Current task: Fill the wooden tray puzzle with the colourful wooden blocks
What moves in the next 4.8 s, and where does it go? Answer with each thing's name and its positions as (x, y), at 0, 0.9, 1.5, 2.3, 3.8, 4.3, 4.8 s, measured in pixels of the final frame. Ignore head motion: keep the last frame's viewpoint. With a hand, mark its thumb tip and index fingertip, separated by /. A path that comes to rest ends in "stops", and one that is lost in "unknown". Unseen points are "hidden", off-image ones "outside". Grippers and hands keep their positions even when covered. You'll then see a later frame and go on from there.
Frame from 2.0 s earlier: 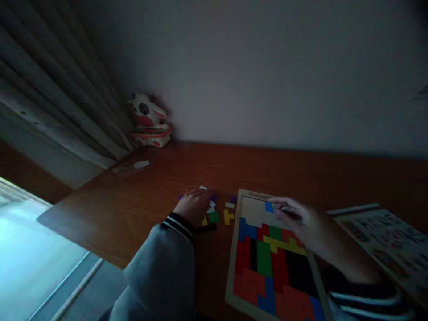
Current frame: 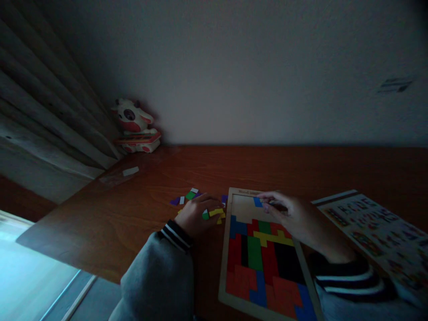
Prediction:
blue wooden block: (257, 202) (260, 202) (254, 211) hidden (238, 198) (240, 202) (241, 202)
yellow T-shaped block: (221, 218) (219, 214) (240, 213) (244, 202) (240, 218) stops
yellow wooden block: (216, 212) (217, 209) (235, 211) (236, 206) (231, 197) (233, 200) (233, 201)
left hand: (217, 214)/(224, 208) (218, 218)/(219, 206) (240, 219)/(236, 211) (235, 202)/(233, 201) (225, 193)/(223, 192) (230, 196)/(226, 194) (230, 198)/(228, 195)
right hand: (264, 204)/(257, 199) (266, 202)/(257, 196) (248, 214)/(242, 212) (250, 203)/(243, 202) (251, 199)/(246, 198) (251, 213)/(236, 208) (249, 218)/(244, 201)

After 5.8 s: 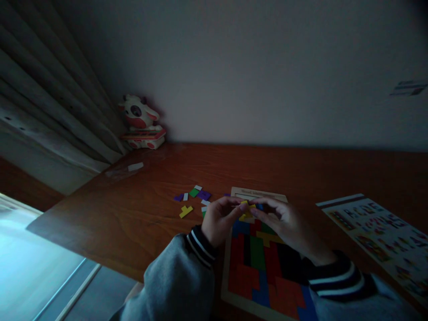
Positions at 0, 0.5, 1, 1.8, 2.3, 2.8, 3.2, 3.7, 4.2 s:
blue wooden block: (259, 206) (270, 196) (254, 205) (255, 205) (253, 208) (252, 211) (251, 215) stops
yellow wooden block: (248, 206) (257, 195) (245, 208) (185, 175) (200, 179) (203, 180) (232, 194) (241, 203) (261, 200)
left hand: (249, 206)/(249, 204) (191, 180)/(189, 177) (244, 212)/(244, 217) (186, 180)/(186, 182) (200, 182)/(200, 185) (203, 182)/(201, 188) (234, 199)/(231, 202) (239, 206)/(240, 207) (246, 213)/(247, 208)
right hand: (251, 210)/(247, 204) (261, 196)/(261, 195) (253, 212)/(253, 206) (258, 202)/(255, 198) (251, 209)/(251, 206) (250, 212)/(251, 211) (258, 203)/(250, 201) (257, 205)/(251, 198) (269, 196)/(265, 196)

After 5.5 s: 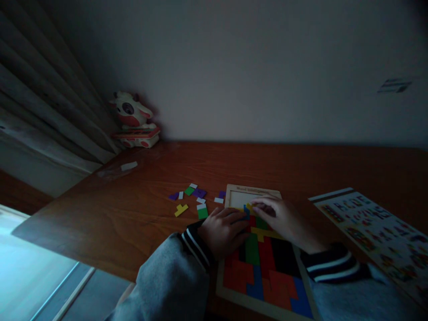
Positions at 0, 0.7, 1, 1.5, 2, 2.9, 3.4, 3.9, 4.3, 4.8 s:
small purple block: hidden hidden hidden hidden hidden (202, 193) (231, 205) (266, 193) (266, 193) (262, 197)
left hand: (249, 236)/(250, 226) (250, 236)/(252, 225) (249, 236)/(251, 226) (250, 236)/(251, 226) (222, 206)/(225, 200) (201, 195)/(205, 189) (231, 210)/(235, 195) (207, 198)/(207, 189) (189, 196)/(189, 186) (208, 221)/(196, 189)
right hand: (255, 208)/(248, 205) (256, 207)/(251, 209) (257, 208)/(250, 206) (257, 208)/(251, 206) (258, 204)/(254, 201) (261, 200)/(256, 199) (247, 207)/(242, 201) (266, 196)/(262, 192) (268, 196)/(265, 193) (264, 199)/(260, 197)

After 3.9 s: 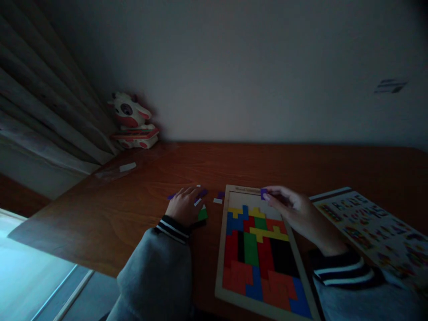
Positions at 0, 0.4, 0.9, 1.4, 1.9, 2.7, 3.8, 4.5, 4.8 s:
small purple block: (264, 193) (265, 193) (261, 197) (264, 195) (266, 192) (277, 190) (287, 196) (269, 202) (269, 204)
green square block: (203, 214) (203, 214) (203, 214) (202, 208) (201, 205) (206, 205) (199, 201) (224, 194) (225, 198)
left hand: (206, 198)/(206, 190) (188, 196)/(188, 187) (208, 221)/(195, 190) (208, 212)/(206, 202) (205, 205)/(210, 197) (207, 208)/(210, 199) (202, 205)/(202, 192) (227, 198)/(231, 187) (227, 203)/(228, 191)
right hand: (265, 196)/(261, 192) (267, 196)/(263, 193) (263, 199)/(259, 197) (267, 198)/(264, 193) (269, 196)/(264, 192) (278, 196)/(273, 184) (290, 199)/(291, 192) (274, 212)/(256, 209) (275, 207)/(261, 196)

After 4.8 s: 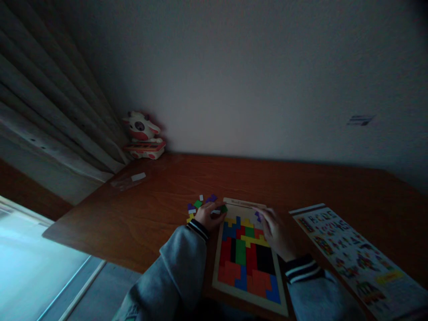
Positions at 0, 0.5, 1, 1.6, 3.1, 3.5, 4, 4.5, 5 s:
small purple block: (258, 216) (267, 212) (267, 213) (266, 213) (273, 210) (273, 211) (272, 210) (267, 211) (255, 220)
green square block: (223, 210) (228, 211) (229, 215) stops
green square block: (198, 204) (198, 204) (198, 204) (197, 209) (261, 225) (264, 225) stops
left hand: (224, 213)/(226, 203) (229, 214)/(231, 209) (229, 217)/(233, 219) (201, 213)/(202, 204) (262, 238)/(265, 230) (260, 230)/(265, 227) (246, 208)/(253, 206) (240, 216)/(245, 214) (234, 211)/(238, 210)
right hand: (263, 219)/(252, 209) (271, 212)/(269, 207) (270, 212)/(267, 207) (271, 212)/(267, 209) (277, 208)/(274, 205) (278, 209)/(277, 205) (276, 209)/(273, 208) (270, 212)/(266, 207) (255, 218)/(253, 218)

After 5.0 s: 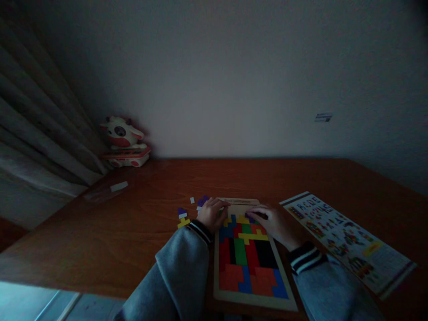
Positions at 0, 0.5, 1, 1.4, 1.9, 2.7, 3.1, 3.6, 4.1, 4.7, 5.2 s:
long black block: (198, 222) (198, 222) (198, 222) (198, 222) (196, 224) (231, 202) (232, 208) (235, 210) (247, 206) (252, 214) (253, 214)
left hand: (226, 208)/(230, 207) (218, 205)/(222, 204) (187, 224)/(188, 210) (196, 217)/(196, 208) (195, 230)/(198, 218) (230, 205)/(231, 203) (229, 211)/(230, 209) (233, 214)/(235, 211) (242, 217)/(244, 209) (240, 216)/(245, 213) (233, 213)/(237, 207)
right hand: (248, 212)/(246, 213) (250, 210)/(246, 212) (251, 211)/(249, 215) (247, 205)/(250, 216) (251, 203)/(249, 208) (257, 210)/(253, 209) (259, 215)/(255, 209) (255, 208)/(251, 210) (254, 206)/(251, 206) (257, 211)/(253, 212) (258, 204)/(257, 212)

